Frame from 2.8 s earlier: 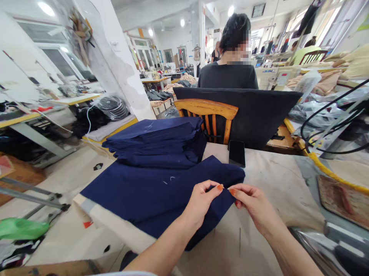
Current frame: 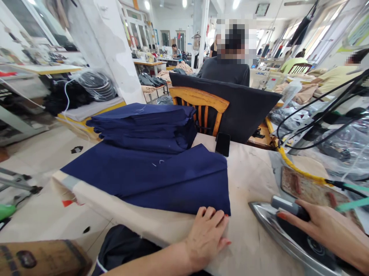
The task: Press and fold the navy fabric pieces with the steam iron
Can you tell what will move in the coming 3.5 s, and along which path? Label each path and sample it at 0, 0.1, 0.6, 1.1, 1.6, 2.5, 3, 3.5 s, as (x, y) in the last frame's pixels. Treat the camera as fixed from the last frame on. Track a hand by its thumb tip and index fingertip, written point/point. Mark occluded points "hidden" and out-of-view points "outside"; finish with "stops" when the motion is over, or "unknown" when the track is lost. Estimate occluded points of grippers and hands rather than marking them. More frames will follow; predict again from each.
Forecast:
steam iron: (300, 234) (285, 226) (244, 214) (221, 217) (181, 217) (189, 210) (247, 227) (215, 229)
left hand: (230, 244)/(229, 218) (231, 245)/(229, 219) (167, 205)/(168, 211) (166, 217)/(165, 220) (150, 213)/(155, 210) (163, 237)/(170, 225) (165, 228)/(167, 226) (157, 236)/(166, 227)
right hand: (278, 212)/(293, 213) (268, 210)/(282, 211) (235, 213)/(244, 206) (213, 214)/(224, 206) (170, 222)/(186, 208) (192, 195)/(195, 193) (243, 199)/(246, 206) (219, 209)/(217, 209)

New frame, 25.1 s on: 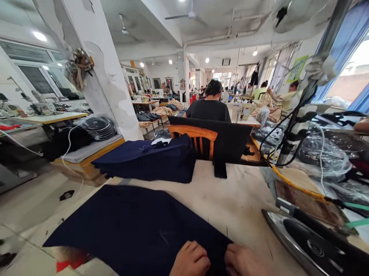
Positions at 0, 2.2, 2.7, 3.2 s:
navy fabric piece: (138, 230) (209, 207) stops
black fabric piece: hidden outside outside (243, 268)
right hand: (230, 265)/(230, 272) outside unknown

